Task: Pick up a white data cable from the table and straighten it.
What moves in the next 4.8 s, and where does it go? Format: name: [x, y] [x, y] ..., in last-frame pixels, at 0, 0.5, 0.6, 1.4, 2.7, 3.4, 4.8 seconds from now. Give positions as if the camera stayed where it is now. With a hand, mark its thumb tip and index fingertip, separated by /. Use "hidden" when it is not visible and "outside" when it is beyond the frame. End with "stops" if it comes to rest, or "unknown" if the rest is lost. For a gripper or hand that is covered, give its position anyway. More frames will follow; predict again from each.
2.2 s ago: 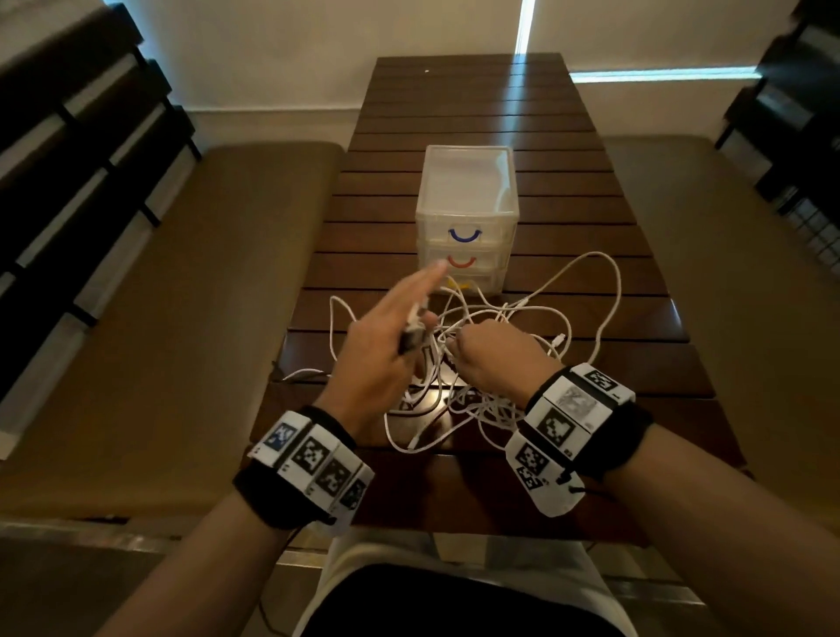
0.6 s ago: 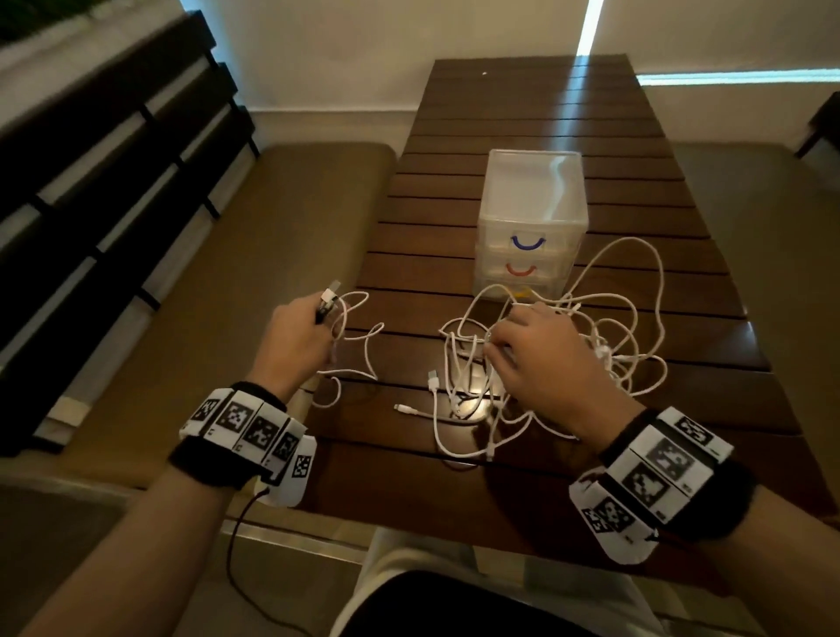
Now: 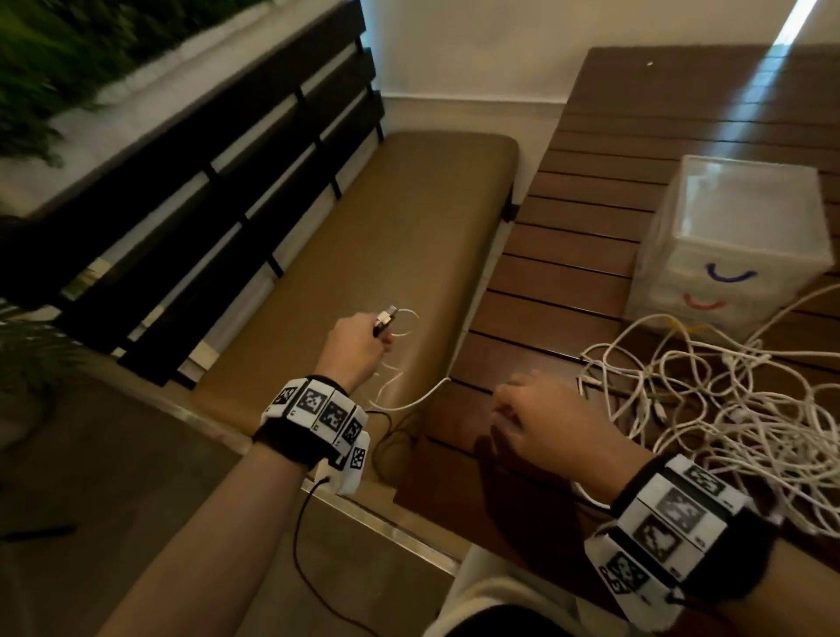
bunch of white and black USB cables: [383, 322] [430, 306] [458, 312] [575, 381] [552, 293] [609, 338] [552, 350]
white data cable: [400, 387] [429, 391] [444, 400] hidden hidden hidden hidden
white data cable: hidden hidden hidden [601, 447] [594, 345] [613, 379] [572, 374]
left hand: [384, 334]/[396, 337] [432, 305]/[449, 315] [463, 309]/[480, 326] [591, 373]/[594, 422] [577, 277]/[604, 324] [613, 365]/[622, 380] [576, 353]/[575, 393]
right hand: [486, 412]/[493, 417] [503, 411]/[508, 416] [526, 410]/[534, 414] [598, 489]/[608, 483] [616, 367]/[606, 396] [587, 335]/[606, 299] [577, 375]/[578, 351]

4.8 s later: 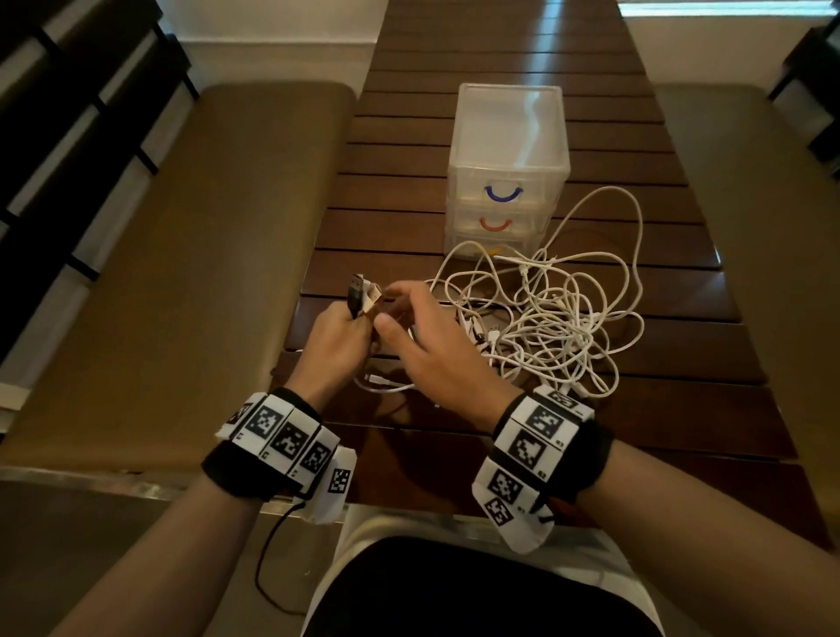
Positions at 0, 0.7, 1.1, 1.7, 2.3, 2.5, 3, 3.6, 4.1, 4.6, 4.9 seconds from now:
bunch of white and black USB cables: [361, 297] [410, 316] [377, 299] [361, 288] [335, 278] [309, 266] [419, 330] [347, 277] [430, 327] [346, 274] [372, 293]
tangle of white cables: [541, 318] [541, 318] [541, 318] [537, 311] [525, 315] [513, 318] [519, 312] [511, 321] [520, 317] [504, 321] [502, 325]
white data cable: [381, 315] [429, 322] [404, 319] [400, 287] [393, 295] [378, 276] [345, 280] [392, 283] [333, 293] [402, 279] [407, 291]
left hand: [383, 295]/[392, 332] [405, 320]/[445, 290] [373, 309]/[386, 323] [364, 289]/[387, 235] [341, 279]/[359, 286] [311, 271]/[335, 279] [410, 335]/[427, 337] [342, 286]/[367, 259] [417, 328]/[442, 327] [349, 280]/[369, 286] [355, 308]/[395, 245]
right hand: [377, 315]/[381, 292] [424, 318]/[434, 334] [409, 325]/[429, 348] [425, 321]/[448, 348] [438, 303]/[458, 330] [459, 300]/[485, 331] [430, 319]/[453, 346] [460, 299]/[485, 330] [441, 315]/[462, 333] [464, 292]/[483, 312] [456, 312]/[477, 336]

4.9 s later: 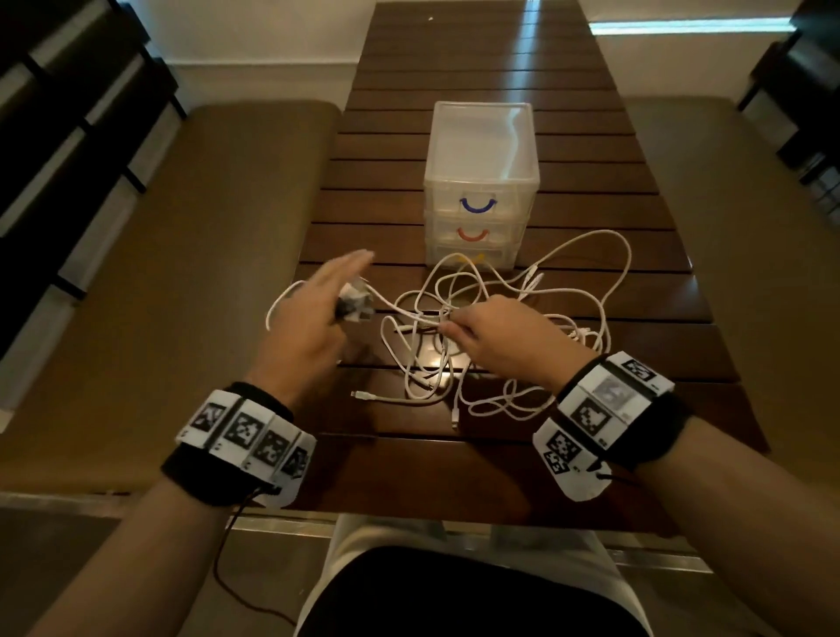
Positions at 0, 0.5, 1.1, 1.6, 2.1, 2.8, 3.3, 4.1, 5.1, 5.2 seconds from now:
bunch of white and black USB cables: [352, 303] [380, 308] [404, 337] [345, 297] [416, 339] [366, 310] [344, 308] [320, 304] [351, 318] [380, 334]
tangle of white cables: [479, 331] [479, 333] [487, 335] [472, 337] [481, 345] [472, 341] [462, 339] [460, 333] [457, 347] [462, 343]
white data cable: [386, 301] [405, 315] [316, 307] [387, 295] [285, 338] [258, 359] [243, 370] [238, 376] [238, 374] [247, 360]
left hand: [335, 319]/[373, 256] [370, 317]/[388, 316] [389, 351]/[427, 292] [347, 306]/[365, 301] [395, 349]/[431, 283] [352, 312]/[368, 317] [335, 314]/[351, 312] [327, 312]/[342, 319] [341, 335]/[376, 266] [362, 345]/[408, 265]
right hand: [435, 320]/[456, 343] [424, 312]/[441, 332] [424, 324]/[440, 341] [432, 311]/[446, 334] [426, 316]/[426, 322] [427, 323]/[441, 334] [464, 350]/[462, 305] [476, 338]/[478, 323] [443, 339]/[459, 355] [442, 337]/[447, 342]

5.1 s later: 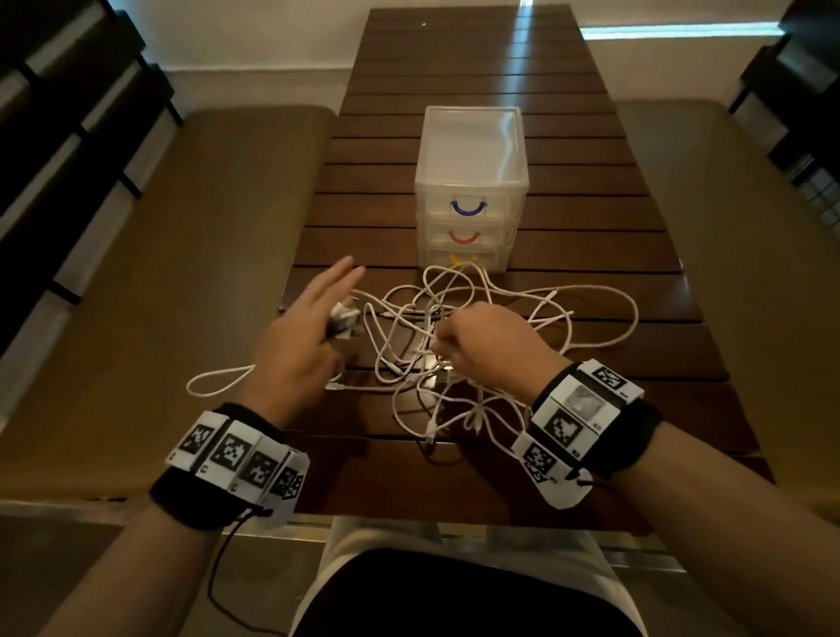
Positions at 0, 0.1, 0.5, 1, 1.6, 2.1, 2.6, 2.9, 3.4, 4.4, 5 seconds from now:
bunch of white and black USB cables: [343, 320] [372, 336] [404, 340] [323, 291] [406, 363] [405, 336] [383, 327] [371, 316] [356, 309] [321, 320] [185, 304]
tangle of white cables: [449, 348] [453, 345] [462, 338] [451, 342] [461, 337] [459, 334] [440, 339] [437, 340] [433, 337] [440, 336] [436, 318]
white data cable: [230, 377] [238, 363] [253, 363] [245, 332] [255, 319] [258, 361] [253, 362] [250, 362] [244, 361] [205, 380] [208, 402]
left hand: [333, 337]/[367, 268] [354, 347]/[398, 267] [395, 337]/[406, 335] [319, 301]/[335, 300] [395, 364]/[436, 300] [399, 334]/[408, 334] [376, 332]/[390, 331] [364, 324]/[375, 323] [351, 319]/[367, 313] [308, 325]/[320, 325] [169, 315]/[196, 293]
right hand: [435, 341]/[451, 357] [434, 339]/[439, 344] [416, 340]/[421, 335] [436, 359]/[448, 364] [436, 336]/[446, 340] [423, 360]/[436, 354] [430, 357]/[439, 330] [438, 380]/[425, 370] [425, 345]/[430, 360] [367, 320]/[355, 286] [291, 361]/[284, 355]

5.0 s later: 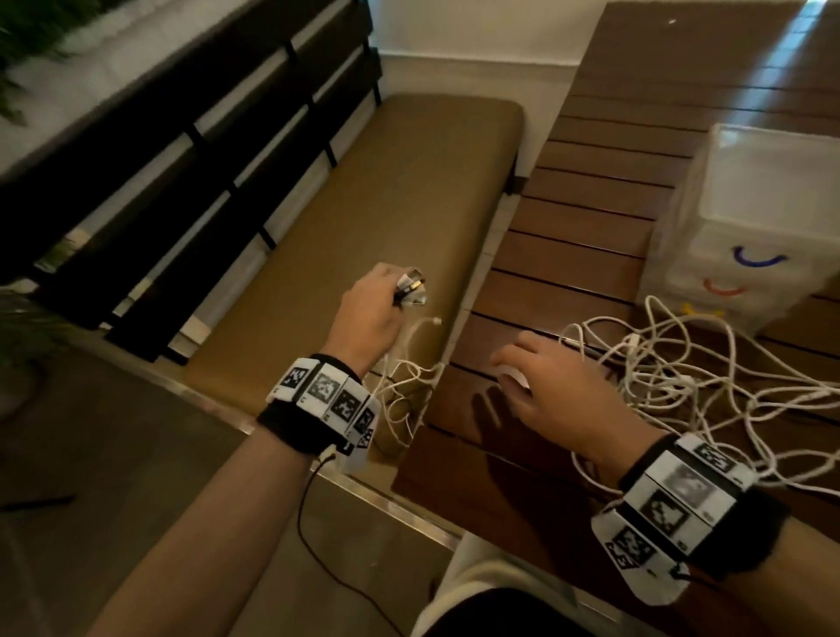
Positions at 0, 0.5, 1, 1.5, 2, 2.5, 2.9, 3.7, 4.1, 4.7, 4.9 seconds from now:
bunch of white and black USB cables: [408, 289] [489, 300] [488, 275] [445, 239] [405, 106] [402, 98] [427, 188] [635, 260] [638, 284] [579, 314] [540, 303]
left hand: [394, 297]/[418, 281] [510, 304]/[549, 280] [530, 274]/[538, 237] [435, 314]/[415, 233] [415, 397]/[409, 402] [363, 409]/[339, 390] [458, 320]/[478, 282] [615, 335]/[570, 360] [609, 326]/[626, 345] [576, 321]/[569, 349] [535, 316]/[523, 348]
right hand: [499, 376]/[488, 366] [460, 368]/[464, 348] [458, 356]/[447, 371] [398, 248]/[417, 295] [345, 147]/[376, 185] [375, 147]/[422, 196] [393, 204]/[415, 262] [594, 244]/[621, 264] [610, 263]/[634, 291] [593, 273]/[586, 299] [581, 287]/[564, 266]

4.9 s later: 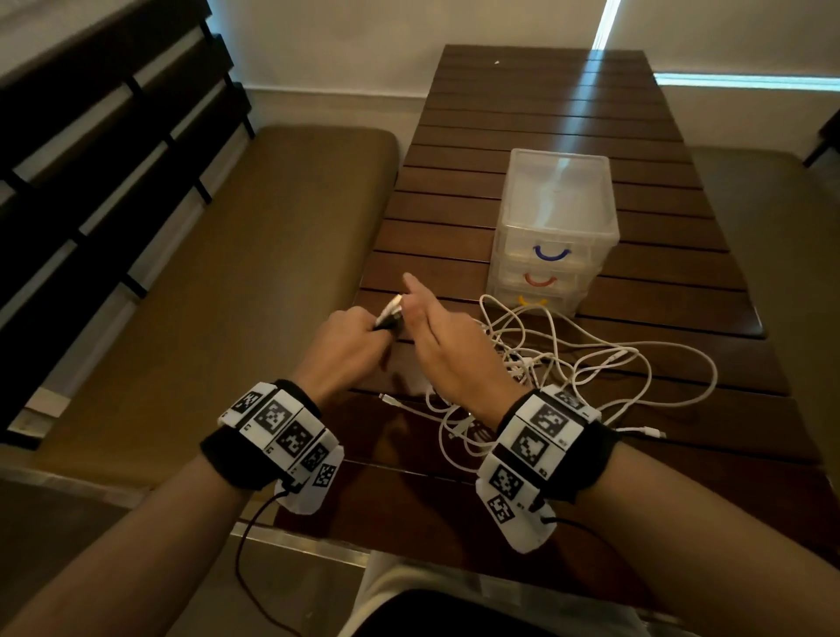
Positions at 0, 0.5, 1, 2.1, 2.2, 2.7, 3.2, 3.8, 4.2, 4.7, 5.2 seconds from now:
bunch of white and black USB cables: [388, 315] [369, 315] [376, 313] [439, 275] [474, 284] [515, 303] [490, 269] [508, 300] [522, 329] [450, 270] [502, 323]
tangle of white cables: [532, 372] [532, 372] [532, 372] [527, 397] [527, 401] [532, 401] [539, 397] [542, 407] stops
white data cable: [404, 407] [410, 362] [410, 358] [475, 350] [493, 332] [516, 355] [530, 312] [515, 338] [392, 382] [498, 316] [413, 333]
left hand: [387, 328]/[379, 359] [388, 306]/[397, 360] [408, 304]/[431, 350] [477, 271]/[483, 323] [504, 289]/[510, 306] [534, 305]/[509, 343] [507, 275]/[499, 298] [517, 306]/[531, 287] [514, 332]/[510, 361] [464, 272]/[461, 313] [508, 331]/[518, 294]
right hand: [406, 297]/[400, 280] [425, 373]/[421, 360] [410, 330]/[401, 335] [475, 344]/[501, 363] [484, 330]/[498, 345] [502, 331]/[515, 341] [525, 334]/[558, 374] [516, 338]/[529, 369] [505, 352]/[516, 362] [535, 345]/[546, 381] [490, 376]/[498, 384]

